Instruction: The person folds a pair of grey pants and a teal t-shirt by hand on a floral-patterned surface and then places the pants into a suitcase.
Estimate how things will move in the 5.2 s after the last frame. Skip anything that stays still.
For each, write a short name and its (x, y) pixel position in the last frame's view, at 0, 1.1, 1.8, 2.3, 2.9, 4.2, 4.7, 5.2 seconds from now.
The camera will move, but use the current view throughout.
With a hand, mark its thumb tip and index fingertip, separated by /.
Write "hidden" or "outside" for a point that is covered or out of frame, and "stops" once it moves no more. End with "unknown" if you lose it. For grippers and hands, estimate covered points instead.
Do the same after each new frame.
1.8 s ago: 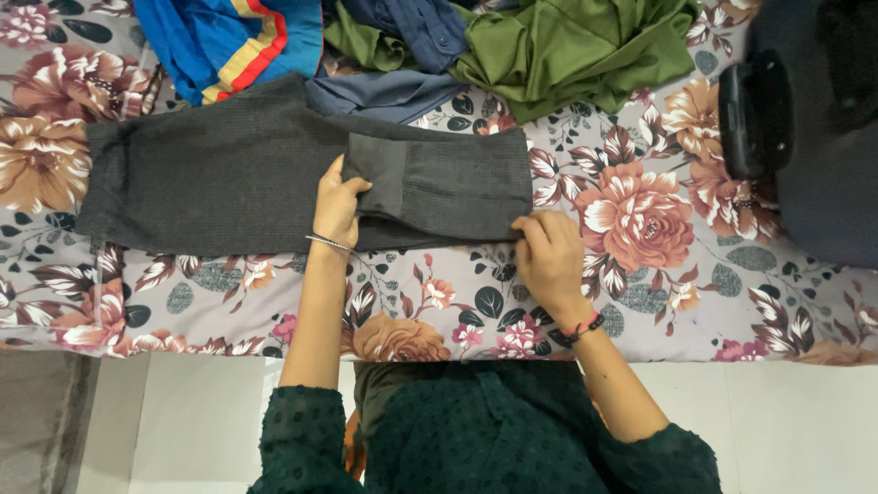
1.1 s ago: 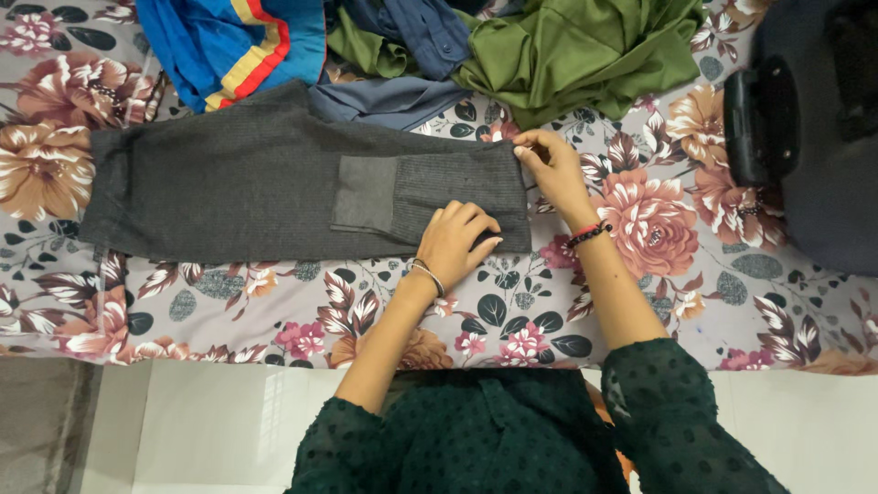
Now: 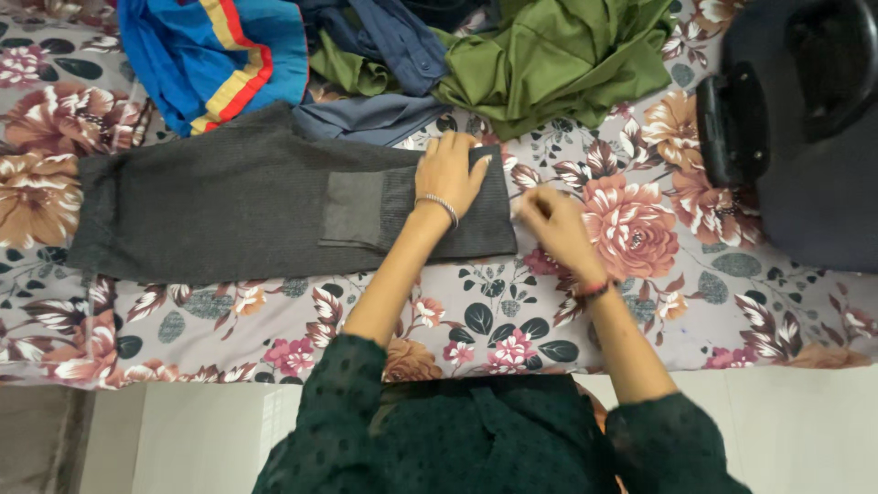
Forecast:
grey pants: (295, 199) (285, 204) (250, 219) (219, 218) (227, 221) (497, 216) (484, 210) (487, 209)
left hand: (486, 159)/(475, 147) (335, 180)/(301, 167) (314, 214)/(308, 170) (117, 210)/(109, 169) (82, 220)/(5, 195) (358, 232)/(345, 196) (366, 182)/(320, 146) (363, 179)/(329, 151)
right hand: (518, 205)/(521, 204) (514, 240)/(522, 240) (368, 264)/(343, 228) (369, 260)/(353, 245) (370, 199)/(370, 203) (638, 206)/(643, 177) (609, 149)/(618, 149) (544, 122)/(553, 106)

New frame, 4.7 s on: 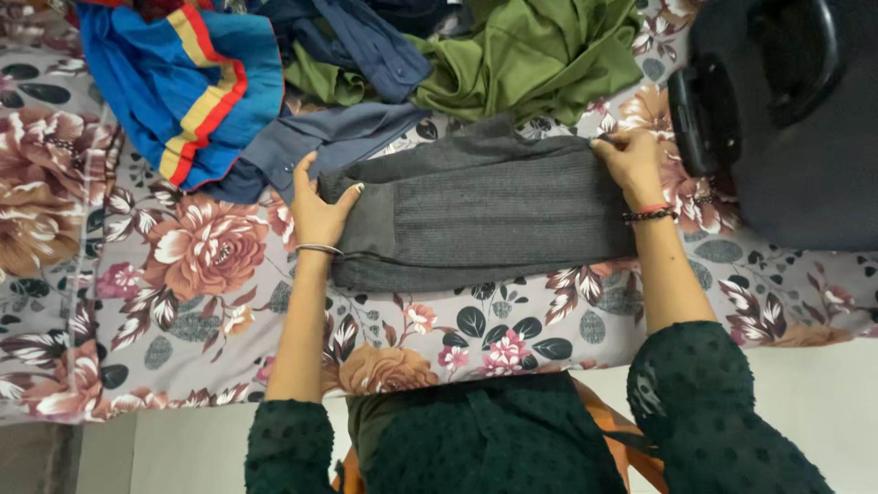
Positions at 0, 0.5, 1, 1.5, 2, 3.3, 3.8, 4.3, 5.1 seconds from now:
grey pants: (477, 209) (480, 207) (477, 190) (470, 201) (459, 195) (462, 181) (464, 182) (471, 180) (485, 208)
left hand: (358, 190)/(310, 158) (355, 187)/(320, 162) (343, 180)/(316, 147) (324, 169)/(295, 160) (308, 175)/(278, 162) (349, 268)/(361, 225) (347, 252)/(362, 216) (347, 247)/(361, 212) (486, 132)/(483, 114)
right hand: (597, 139)/(606, 139) (529, 118)/(537, 101) (510, 83)/(515, 77) (445, 147)/(437, 137) (384, 273)/(358, 237) (431, 249)/(420, 225) (549, 227)/(526, 201) (638, 228)/(626, 189) (551, 208)/(551, 178)

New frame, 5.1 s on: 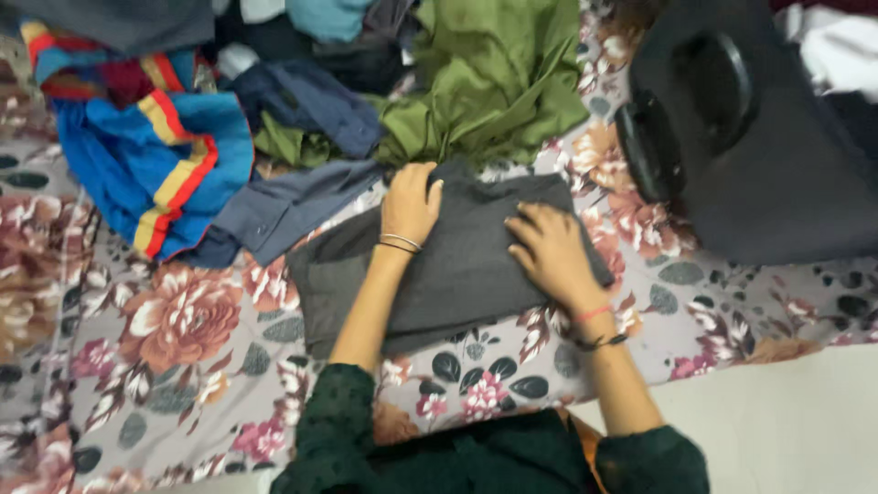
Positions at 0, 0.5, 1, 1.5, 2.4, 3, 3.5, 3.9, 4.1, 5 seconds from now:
grey pants: (450, 258) (450, 263) (435, 262) (434, 261) (441, 263) (444, 260) (430, 263) (383, 267) (364, 271) (349, 285)
left hand: (442, 186)/(437, 171) (446, 163)/(436, 156) (496, 235)/(484, 189) (497, 236)/(483, 191) (489, 230)/(473, 190) (488, 282)/(468, 233) (465, 275)/(460, 238) (319, 278)/(344, 256) (291, 289)/(311, 266) (267, 303)/(253, 279)
right hand: (513, 252)/(509, 224) (511, 253)/(511, 227) (506, 233)/(509, 206) (549, 169)/(564, 154) (525, 212)/(543, 173) (565, 230)/(594, 208) (505, 207)/(505, 172) (356, 274)/(360, 225) (320, 296)/(321, 248) (307, 315)/(285, 285)

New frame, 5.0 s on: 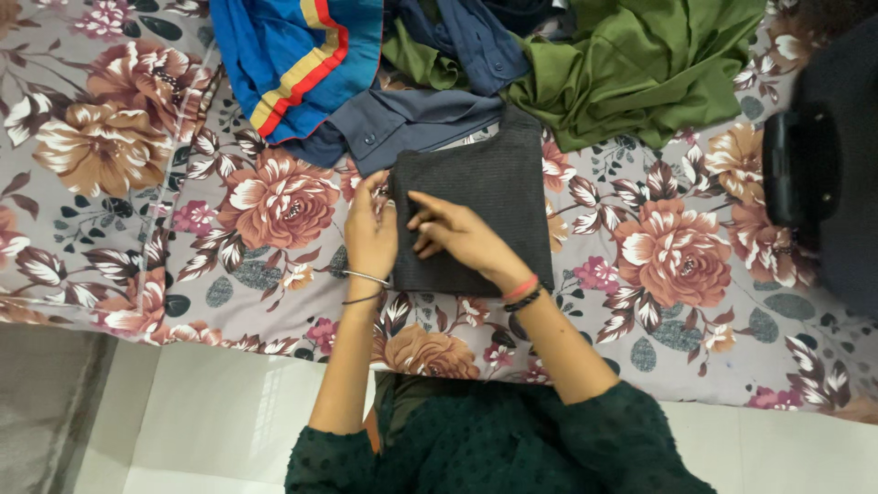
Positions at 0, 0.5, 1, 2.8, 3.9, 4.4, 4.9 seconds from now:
grey pants: (473, 213) (482, 213) (481, 215) outside outside outside hidden
left hand: (388, 207)/(381, 179) (439, 205)/(416, 164) (422, 214)/(395, 202) outside outside outside (591, 75)/outside
right hand: (424, 230)/(408, 194) (516, 188)/(542, 145) (539, 233)/(569, 192) outside outside outside (612, 58)/outside

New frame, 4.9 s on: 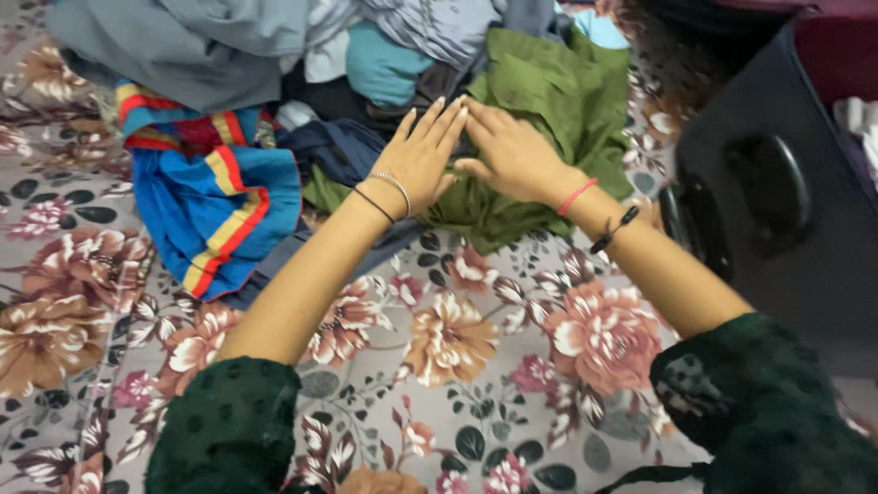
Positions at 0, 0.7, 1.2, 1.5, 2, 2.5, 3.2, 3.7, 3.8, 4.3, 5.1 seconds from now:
teal t-shirt: (384, 65) (384, 65) (384, 65) (355, 50) (328, 238) (489, 317) (521, 300) (459, 300) (422, 342) (413, 385) (437, 312)
left hand: (454, 180)/(461, 111) (399, 123)/(383, 73) (390, 101)/(351, 37) (336, 77)/(328, 58) (240, 124)/(255, 125) (361, 287)/(355, 261) (483, 305)/(476, 294) (359, 336)/(359, 318) (282, 376)/(277, 356) (347, 351)/(319, 303) (201, 204)/(198, 192)
right hand: (462, 166)/(466, 111) (402, 93)/(407, 84) (377, 75)/(362, 73) (375, 101)/(353, 88) (424, 197)/(396, 170) (536, 250)/(537, 237) (590, 291)/(591, 250) (518, 239)/(501, 215) (470, 271)/(452, 255) (382, 323)/(353, 288) (645, 192)/(641, 187)

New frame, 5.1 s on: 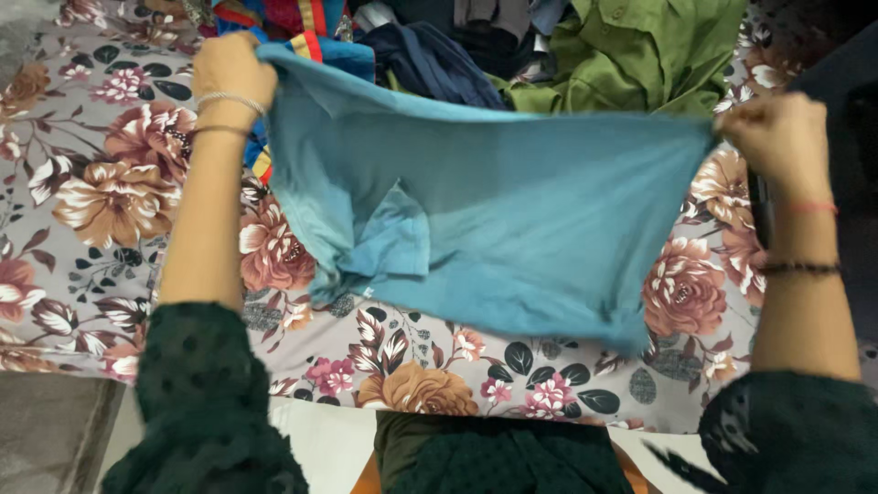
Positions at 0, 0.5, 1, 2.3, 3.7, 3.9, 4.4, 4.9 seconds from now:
teal t-shirt: (487, 213) (485, 156) (473, 156) (466, 208) (542, 186) (555, 188) (586, 213) (574, 216)
left hand: (263, 61)/(261, 47) (358, 233)/(348, 200) (264, 261)/(270, 244) (633, 150)/(636, 112) (749, 110)/(752, 102) (739, 133)/(774, 87) (620, 338)/(627, 314) (509, 305)/(536, 263)
right hand: (731, 123)/(727, 116) (556, 230)/(550, 198) (542, 244)/(548, 221) (644, 282)/(668, 288) (809, 315)/(837, 317) (809, 331)/(821, 330) (789, 355)/(826, 325) (689, 319)/(713, 298)

